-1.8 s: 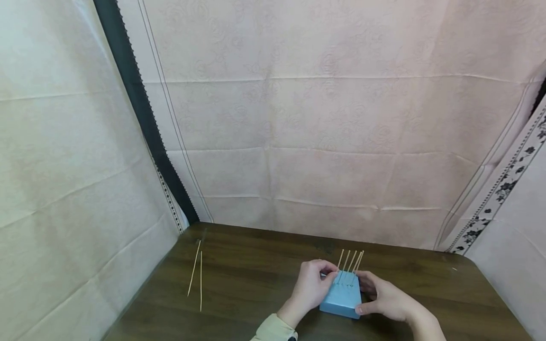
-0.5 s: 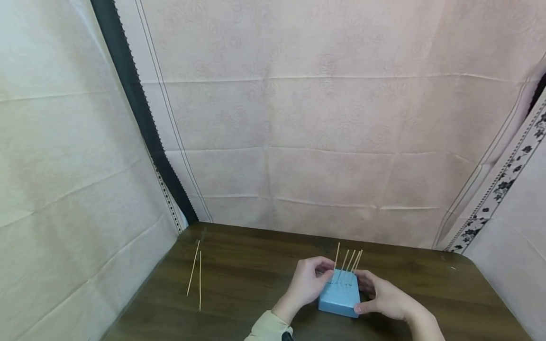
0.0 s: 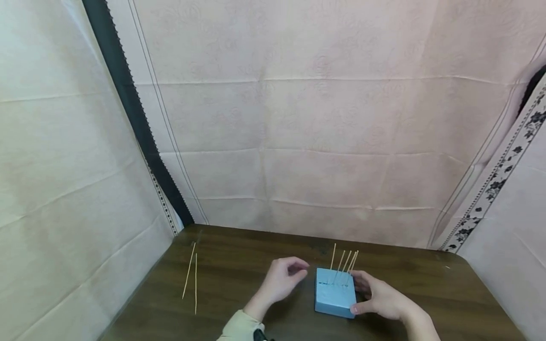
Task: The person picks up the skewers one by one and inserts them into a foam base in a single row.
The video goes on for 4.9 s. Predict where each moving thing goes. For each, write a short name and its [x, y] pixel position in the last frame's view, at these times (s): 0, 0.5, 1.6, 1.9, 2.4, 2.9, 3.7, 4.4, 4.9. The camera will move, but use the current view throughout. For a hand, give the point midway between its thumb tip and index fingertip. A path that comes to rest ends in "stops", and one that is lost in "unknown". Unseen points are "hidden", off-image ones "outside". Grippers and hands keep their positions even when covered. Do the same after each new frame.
thin wooden skewer: [196, 283] [196, 283] [201, 283] [210, 284] [217, 290] [216, 293] [217, 289] [220, 279] [236, 266]
left hand: [306, 269] [219, 262] [204, 272] [214, 275] [223, 277] [221, 281] [222, 278] [225, 268] [239, 254]

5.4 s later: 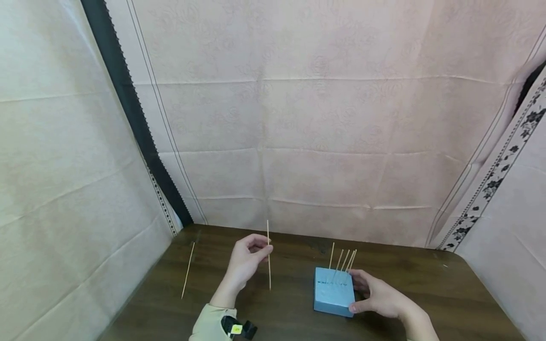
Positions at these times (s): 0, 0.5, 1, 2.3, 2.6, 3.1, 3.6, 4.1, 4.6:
thin wooden skewer: [269, 255] [293, 253] [310, 251] [321, 258] [324, 260] stops
left hand: [270, 245] [293, 243] [309, 243] [323, 253] [325, 257] stops

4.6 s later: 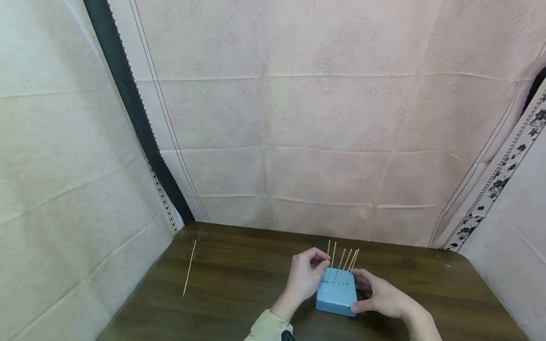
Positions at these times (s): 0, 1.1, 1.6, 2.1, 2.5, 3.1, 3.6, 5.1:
thin wooden skewer: [189, 268] [189, 268] [189, 268] [189, 268] [186, 271] [188, 271] [184, 271] [251, 260]
left hand: [328, 260] [325, 257] [300, 262] [220, 262] [189, 261] [189, 263] [186, 262] [254, 249]

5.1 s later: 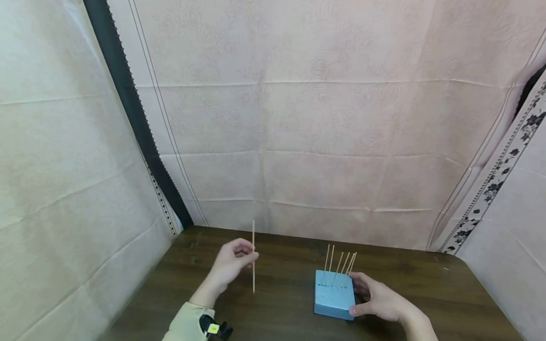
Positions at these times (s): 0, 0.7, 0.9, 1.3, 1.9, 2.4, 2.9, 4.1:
thin wooden skewer: [253, 257] [299, 257] [307, 252] [312, 253] [314, 253] [314, 254] [315, 255] [321, 258]
left hand: [254, 252] [298, 249] [303, 246] [307, 247] [312, 250] [314, 251] [316, 252] [320, 260]

